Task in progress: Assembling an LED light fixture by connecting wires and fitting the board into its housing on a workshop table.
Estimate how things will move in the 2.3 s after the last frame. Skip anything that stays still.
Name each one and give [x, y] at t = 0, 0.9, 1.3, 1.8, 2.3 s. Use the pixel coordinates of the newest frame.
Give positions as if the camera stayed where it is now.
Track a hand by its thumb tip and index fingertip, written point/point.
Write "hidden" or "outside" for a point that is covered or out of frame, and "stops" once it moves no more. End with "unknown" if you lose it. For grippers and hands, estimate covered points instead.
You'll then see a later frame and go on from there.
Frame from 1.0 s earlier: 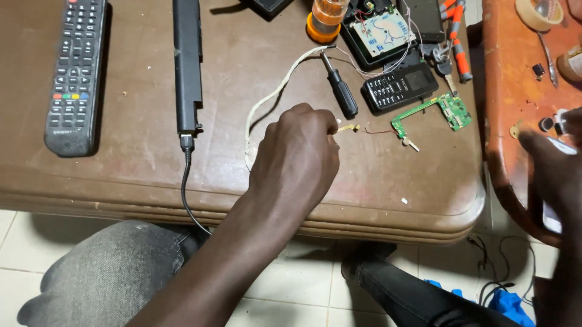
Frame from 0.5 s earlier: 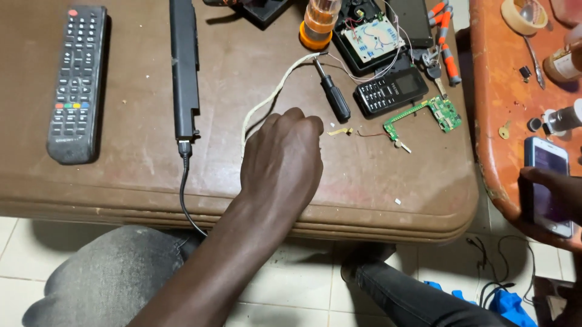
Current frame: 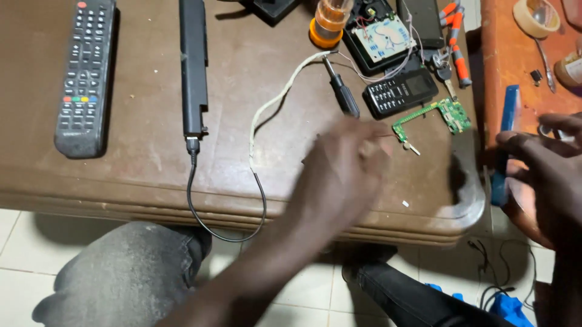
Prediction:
white smartphone in blue case: [506, 145] [449, 171] [449, 166] [438, 163] [429, 181]
left hand: [381, 147]/[388, 125] [409, 179]/[420, 152] [409, 169]/[416, 145] [402, 150]/[419, 138] [429, 172]/[433, 161]
right hand: [507, 137]/[537, 121] [451, 203]/[461, 153] [441, 198]/[452, 151] [494, 149]/[456, 140] [512, 141]/[457, 133]

